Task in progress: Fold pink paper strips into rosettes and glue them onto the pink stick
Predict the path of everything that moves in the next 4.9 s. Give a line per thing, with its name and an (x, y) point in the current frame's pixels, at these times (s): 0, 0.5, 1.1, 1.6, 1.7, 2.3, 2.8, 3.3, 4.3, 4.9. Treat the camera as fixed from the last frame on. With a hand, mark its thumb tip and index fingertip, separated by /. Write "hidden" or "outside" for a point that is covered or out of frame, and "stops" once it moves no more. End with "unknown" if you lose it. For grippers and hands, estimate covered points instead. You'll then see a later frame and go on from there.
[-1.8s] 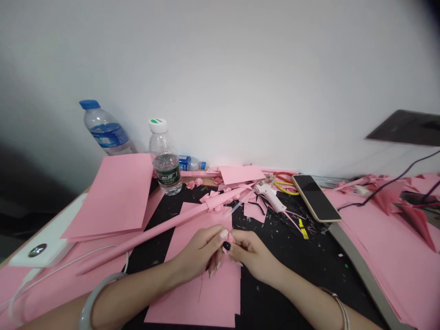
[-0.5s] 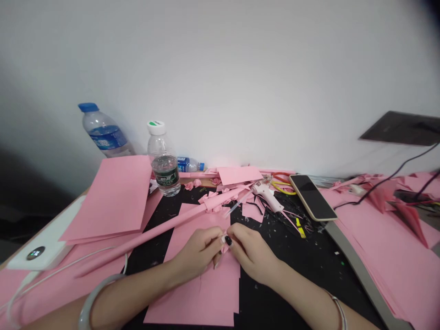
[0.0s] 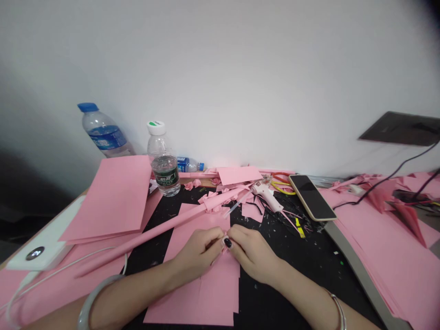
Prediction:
small pink paper rosette: (225, 242) (227, 244) (228, 241) (228, 240) (228, 243) (226, 237) stops
left hand: (224, 241)/(214, 252) (224, 237)/(217, 253) (226, 234)/(227, 257) (227, 227)/(223, 247) (232, 237)/(222, 248) (222, 232)/(222, 246) (220, 231)/(220, 244) (217, 233)/(226, 233) (226, 232)/(230, 236) (229, 240)/(231, 238)
right hand: (228, 240)/(231, 249) (231, 239)/(234, 252) (234, 235)/(236, 248) (235, 239)/(236, 251) (232, 241)/(235, 253) (233, 236)/(232, 244) (233, 233)/(231, 239) (231, 230)/(233, 240) (235, 235)/(234, 242) (233, 234)/(238, 242)

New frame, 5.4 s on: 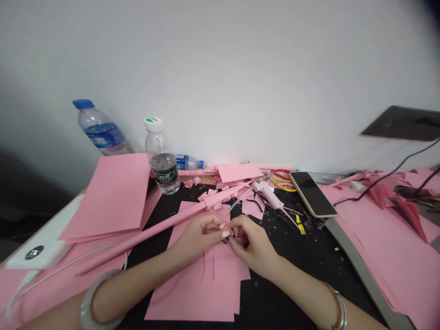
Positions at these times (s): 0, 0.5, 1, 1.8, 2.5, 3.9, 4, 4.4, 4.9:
small pink paper rosette: (226, 228) (226, 230) (225, 232) (225, 228) (225, 226) (223, 235) (222, 231) (223, 234) (225, 238)
left hand: (232, 233)/(227, 231) (231, 231)/(233, 231) (232, 233)/(233, 236) (229, 231)/(226, 232) (230, 232)/(230, 229) (231, 234)/(228, 243) (230, 231)/(229, 239) (229, 240)/(222, 235) (229, 243)/(224, 240)

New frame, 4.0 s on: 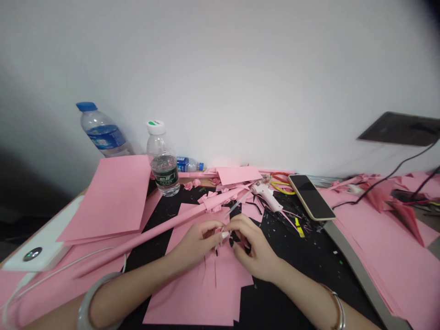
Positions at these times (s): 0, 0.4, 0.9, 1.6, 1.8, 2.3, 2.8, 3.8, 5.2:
small pink paper rosette: (222, 233) (223, 236) (224, 240) (225, 245) (226, 247) (223, 233) (223, 237) (223, 239) (226, 243)
left hand: (229, 233)/(228, 241) (229, 242)/(222, 237) (228, 245)/(223, 242) (229, 250)/(221, 249) (228, 252)/(221, 254) (229, 237)/(220, 234) (226, 241)/(217, 239) (223, 242)/(220, 249) (229, 245)/(224, 248)
right hand: (237, 244)/(225, 237) (233, 234)/(230, 234) (228, 235)/(230, 237) (225, 235)/(234, 238) (225, 238)/(234, 236) (236, 235)/(225, 233) (235, 237)/(222, 231) (233, 241)/(224, 243) (230, 237)/(235, 244)

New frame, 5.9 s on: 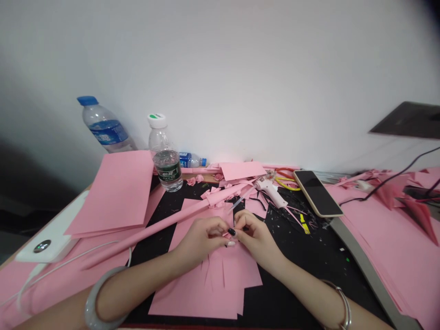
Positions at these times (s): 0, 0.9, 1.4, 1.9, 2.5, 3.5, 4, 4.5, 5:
small pink paper rosette: (228, 237) (225, 226) (227, 234) (227, 235) (226, 227) (228, 236) (228, 237) (226, 227) (227, 233)
left hand: (233, 243)/(228, 241) (230, 230)/(224, 229) (228, 238)/(228, 239) (229, 238)/(222, 237) (230, 232)/(228, 227) (233, 240)/(232, 236) (232, 241)/(230, 241) (228, 233)/(225, 229) (229, 236)/(228, 237)
right hand: (233, 230)/(240, 237) (239, 232)/(223, 221) (237, 232)/(223, 231) (237, 234)/(224, 236) (239, 227)/(232, 221) (234, 230)/(238, 238) (233, 230)/(235, 233) (238, 234)/(227, 228) (237, 231)/(225, 229)

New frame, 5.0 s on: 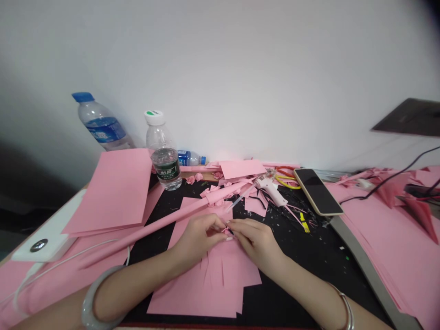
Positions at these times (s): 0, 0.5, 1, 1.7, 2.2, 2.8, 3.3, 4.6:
right hand: (237, 229)/(224, 227) (235, 230)/(223, 231) (236, 231)/(227, 235) (238, 228)/(231, 227) (233, 233)/(233, 240) (232, 229)/(236, 236) (231, 231)/(234, 231) (237, 235)/(227, 240)

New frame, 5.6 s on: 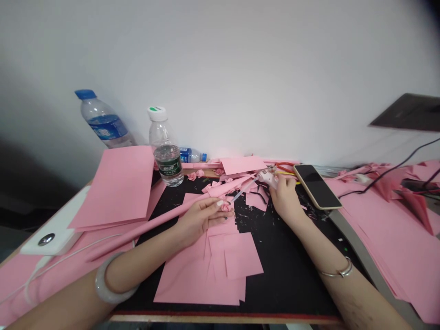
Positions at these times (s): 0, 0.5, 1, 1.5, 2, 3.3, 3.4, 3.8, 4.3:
pale pink hot glue gun: (269, 179) (280, 170) (282, 171) (277, 177) (259, 197) (254, 200) (253, 201) (251, 205) (267, 178)
left hand: (224, 203)/(227, 204) (230, 214)/(228, 209) (224, 208)/(222, 201) stops
right hand: (272, 186)/(275, 172) (280, 178)/(281, 170) (275, 184)/(278, 191) (271, 184)/(270, 193) (258, 205)/(255, 210) (251, 211)/(254, 214) (251, 211)/(252, 213) (249, 212)/(249, 209) (270, 188)/(272, 175)

